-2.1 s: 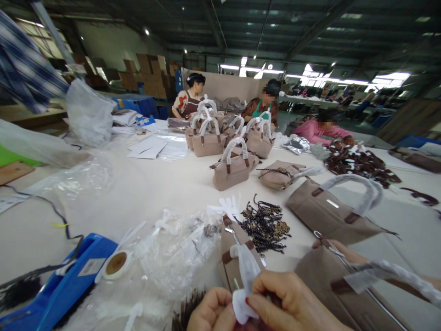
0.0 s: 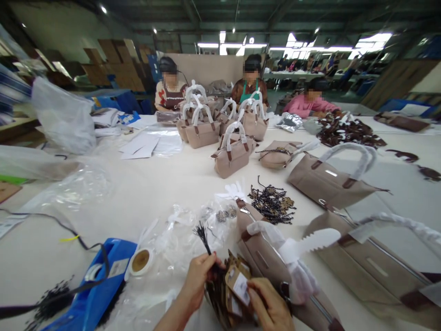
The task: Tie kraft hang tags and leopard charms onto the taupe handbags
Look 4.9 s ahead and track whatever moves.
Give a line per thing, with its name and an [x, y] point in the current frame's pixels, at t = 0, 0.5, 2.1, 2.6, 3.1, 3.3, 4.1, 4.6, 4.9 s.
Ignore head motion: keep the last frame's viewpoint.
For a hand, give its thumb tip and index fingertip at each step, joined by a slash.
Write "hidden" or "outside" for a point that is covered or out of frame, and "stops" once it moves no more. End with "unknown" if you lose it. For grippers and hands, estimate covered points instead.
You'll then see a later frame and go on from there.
bundle of kraft hang tags: [229, 287] [209, 287] [168, 219] [150, 211] stops
taupe handbag with wrapped handles: [283, 276] [283, 276] [283, 276] [283, 276] [283, 276] [283, 276] [282, 263] stops
brown hang tag with barcode: hidden hidden hidden hidden [235, 286] [237, 286] [246, 289] [252, 290] [248, 279]
left hand: [219, 253]/[223, 267] [214, 259]/[217, 273] [158, 200]/[162, 206] [188, 213]/[184, 208] [245, 258]/[243, 266] [247, 257]/[245, 265] [259, 227]/[262, 229] [253, 230]/[262, 228] [246, 227]/[257, 232]

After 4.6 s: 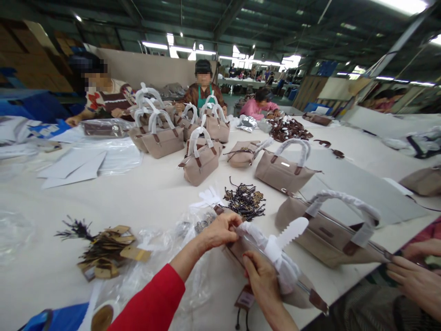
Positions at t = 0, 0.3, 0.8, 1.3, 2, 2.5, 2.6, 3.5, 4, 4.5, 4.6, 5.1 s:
brown hang tag with barcode: [245, 298] [240, 287] [232, 272] [231, 303] [225, 282] [228, 273] [228, 272] [234, 279] [231, 264] [233, 261] [232, 260] hidden
left hand: [236, 236]/[244, 231] [228, 234]/[240, 235] [219, 247]/[225, 250] [227, 255]/[227, 254] [229, 254]/[227, 254] [228, 257]/[232, 256] [227, 253]/[234, 249] [227, 254]/[235, 257] [226, 260]/[234, 256] [229, 254]/[235, 259] stops

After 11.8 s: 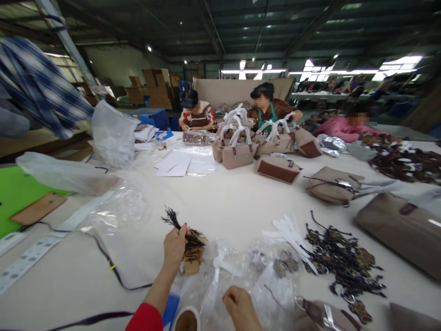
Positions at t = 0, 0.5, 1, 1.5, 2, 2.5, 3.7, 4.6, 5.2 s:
bundle of kraft hang tags: [191, 247] [210, 262] stops
taupe handbag with wrapped handles: [324, 318] [324, 318] outside outside outside stops
left hand: [185, 224]/[188, 235] [279, 326]/[285, 320] outside outside outside outside outside outside outside

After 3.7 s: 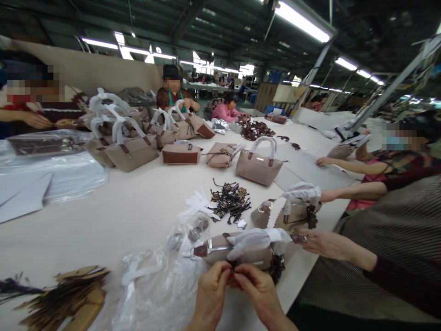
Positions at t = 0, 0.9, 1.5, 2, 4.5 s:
left hand: [228, 270]/[235, 274] [231, 278]/[237, 280] [232, 276]/[235, 282] [231, 277]/[234, 286] [232, 284]/[233, 294]
right hand: [236, 274]/[233, 274] [239, 273]/[239, 275] [241, 273]/[238, 276] [240, 272]/[236, 280] [237, 280]/[240, 288]

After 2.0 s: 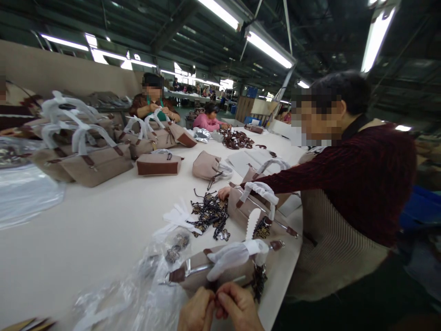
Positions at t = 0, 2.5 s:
left hand: [212, 301]/[215, 311] [213, 308]/[214, 321]
right hand: [220, 294]/[217, 303] [217, 304]/[221, 312]

